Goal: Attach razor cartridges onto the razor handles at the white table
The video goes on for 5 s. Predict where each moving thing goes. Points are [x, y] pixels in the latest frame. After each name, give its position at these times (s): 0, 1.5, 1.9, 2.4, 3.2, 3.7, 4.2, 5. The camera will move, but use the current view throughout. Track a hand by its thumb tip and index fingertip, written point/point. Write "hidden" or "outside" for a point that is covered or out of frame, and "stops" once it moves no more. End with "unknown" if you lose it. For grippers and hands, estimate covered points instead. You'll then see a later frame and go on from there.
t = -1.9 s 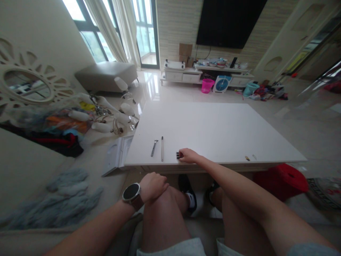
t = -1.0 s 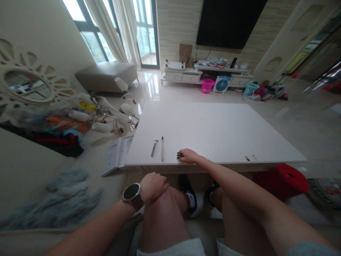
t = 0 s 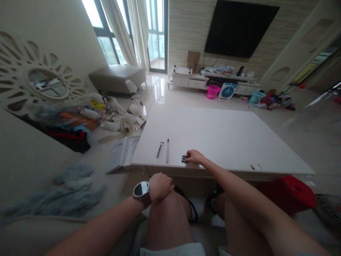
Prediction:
black razor cartridge: [184, 156] [185, 156] [184, 155] [185, 156] [183, 156] [184, 154] [203, 152] [207, 148]
left hand: [174, 185]/[168, 187] [175, 185]/[168, 187] [175, 185]/[168, 187] [175, 185]/[168, 187] [172, 182]/[168, 183] [180, 166]/[177, 161] [186, 158]/[180, 153] [160, 143]/[155, 143]
right hand: [185, 161]/[188, 158] [186, 163]/[186, 157] [186, 163]/[186, 157] [186, 164]/[186, 157] [184, 159]/[186, 157] [187, 155]/[186, 155] [206, 151]/[205, 152] [210, 149]/[209, 149]

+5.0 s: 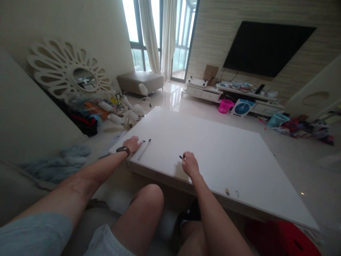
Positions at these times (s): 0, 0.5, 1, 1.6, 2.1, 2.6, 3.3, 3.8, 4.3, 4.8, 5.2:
black razor cartridge: [181, 157] [182, 163] [182, 170] [186, 167] [190, 151] [187, 152] [184, 157] [186, 151] [185, 149] [186, 151] [184, 157]
gray and black razor handle: [141, 143] [141, 139] [154, 140] [175, 143] [175, 142] [180, 145] [181, 153] [201, 155] [194, 156] [193, 156] [188, 161]
right hand: [184, 158]/[182, 159] [186, 164]/[184, 164] [187, 171]/[183, 172] [188, 169]/[184, 168] [193, 154]/[190, 154] [188, 152]/[186, 153] [184, 150]/[182, 151] [207, 145]/[205, 147] [188, 149]/[189, 148] [188, 149]/[189, 150] [185, 152]/[185, 154]

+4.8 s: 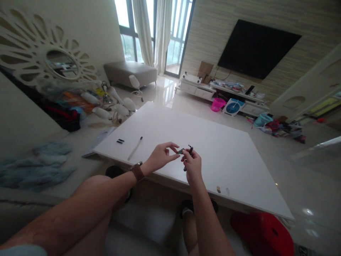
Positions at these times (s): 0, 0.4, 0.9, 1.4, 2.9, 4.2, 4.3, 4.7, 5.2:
black razor cartridge: [181, 151] [179, 158] [178, 158] [169, 137] [174, 146] stops
gray and black razor handle: [188, 157] [183, 162] [182, 163] [179, 161] [176, 155] [176, 157] stops
left hand: [179, 155]/[180, 148] [176, 156]/[181, 156] [174, 155]/[179, 158] [169, 139]/[170, 140] [173, 148]/[174, 146] stops
right hand: [183, 150]/[184, 151] [180, 153]/[180, 155] [178, 154]/[178, 156] [184, 149]/[175, 148] [176, 152]/[173, 152] [175, 153]/[171, 155] stops

